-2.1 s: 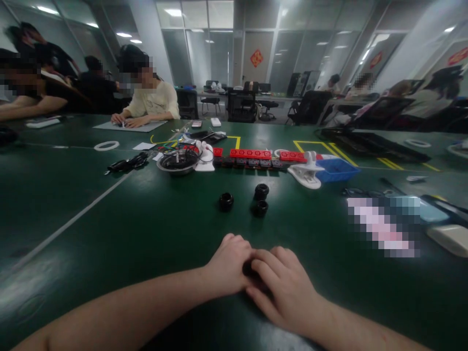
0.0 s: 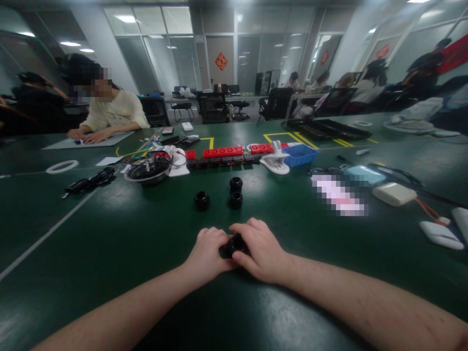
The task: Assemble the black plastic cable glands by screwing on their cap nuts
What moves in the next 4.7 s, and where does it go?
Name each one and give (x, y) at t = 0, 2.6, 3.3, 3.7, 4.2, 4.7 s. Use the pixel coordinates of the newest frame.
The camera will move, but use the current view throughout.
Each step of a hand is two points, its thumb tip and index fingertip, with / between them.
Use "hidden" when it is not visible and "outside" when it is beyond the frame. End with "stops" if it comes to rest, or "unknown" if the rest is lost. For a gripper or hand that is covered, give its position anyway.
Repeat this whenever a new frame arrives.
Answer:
left hand: (240, 260)/(232, 251) (247, 265)/(231, 250) (236, 256)/(232, 251) (230, 253)/(231, 252) (241, 256)/(230, 251) (243, 259)/(231, 251)

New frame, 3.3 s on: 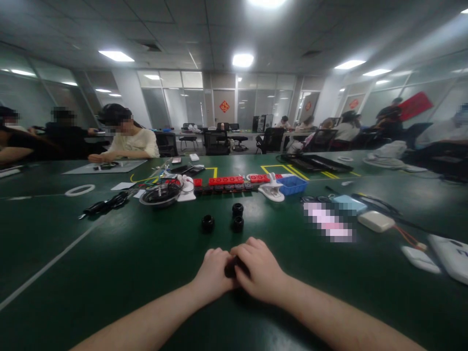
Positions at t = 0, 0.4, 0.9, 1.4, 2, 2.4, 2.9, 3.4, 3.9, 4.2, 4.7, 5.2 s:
right hand: (239, 268)/(233, 261) (230, 283)/(233, 281) (236, 262)/(240, 260) (235, 255)/(238, 246) (223, 275)/(230, 260) (219, 294)/(229, 279) (224, 287)/(232, 282) (231, 267)/(233, 256) (232, 259)/(236, 244) (231, 259)/(235, 243) (234, 255)/(234, 243) (236, 254)/(234, 255)

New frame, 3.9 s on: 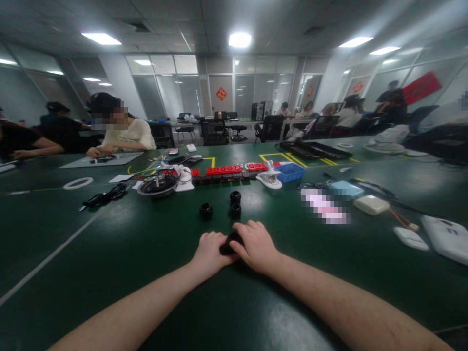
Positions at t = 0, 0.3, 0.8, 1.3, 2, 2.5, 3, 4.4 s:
black plastic cable gland body: (227, 247) (227, 248) (227, 250) (227, 251) (228, 250) (226, 249) (222, 256) (225, 246)
right hand: (230, 243)/(233, 230) (229, 243)/(232, 229) (231, 239)/(232, 229) (233, 239)/(232, 240) (233, 238)/(230, 237) (224, 248)/(225, 245) (220, 262)/(221, 258) (231, 246)/(231, 236)

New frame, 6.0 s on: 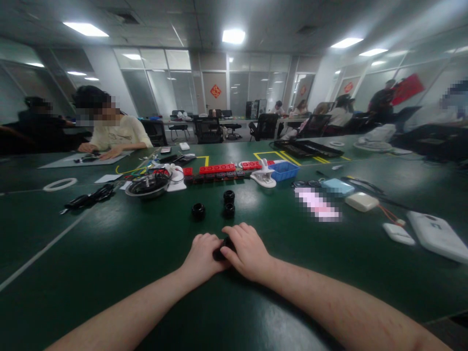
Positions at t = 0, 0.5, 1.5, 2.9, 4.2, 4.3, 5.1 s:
black plastic cable gland body: (219, 253) (220, 255) (222, 254) (231, 255) stops
black plastic cap nut: (227, 245) (227, 253) (231, 251) (262, 235) (253, 242) (254, 241) (258, 244)
left hand: (229, 259)/(222, 255) (228, 262)/(225, 257) (232, 265)/(223, 262) (237, 268)/(231, 255) (238, 268)/(227, 259) (238, 268)/(226, 259) (234, 263)/(228, 228)
right hand: (221, 248)/(223, 233) (220, 261)/(221, 248) (220, 259)/(232, 248) (262, 250)/(260, 235) (257, 252)/(250, 239) (256, 253)/(247, 234) (257, 263)/(252, 231)

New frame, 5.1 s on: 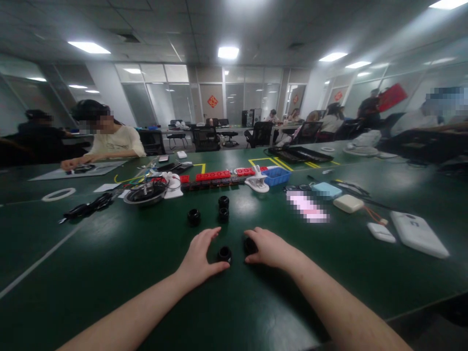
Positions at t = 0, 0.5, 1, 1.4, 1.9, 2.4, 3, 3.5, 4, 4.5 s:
black plastic cable gland body: (224, 255) (224, 257) (226, 259) (227, 258) (169, 247) (115, 238) (104, 241) stops
left hand: (227, 263)/(221, 231) (229, 270)/(230, 238) (228, 270)/(235, 246) (229, 267)/(234, 246) (174, 253)/(177, 235) (123, 242)/(120, 228) (114, 244)/(109, 232) (199, 258)/(210, 242) (264, 265)/(259, 229) (260, 264)/(256, 231)
right hand: (248, 263)/(245, 233) (245, 257)/(245, 239) (244, 256)/(246, 240) (244, 254)/(246, 240) (242, 256)/(243, 241) (242, 253)/(242, 240) (243, 254)/(242, 241) (242, 254)/(242, 241) (246, 256)/(240, 242) (250, 264)/(249, 239)

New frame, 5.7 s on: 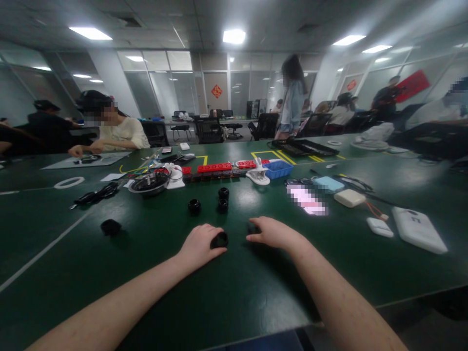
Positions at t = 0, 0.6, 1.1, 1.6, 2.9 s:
black plastic cap nut: (220, 240) (172, 242) (81, 206) (91, 221) (115, 223)
left hand: (225, 249)/(225, 234) (179, 249)/(177, 233) (95, 200)/(82, 196) (88, 214)/(97, 209) (123, 223)/(124, 223)

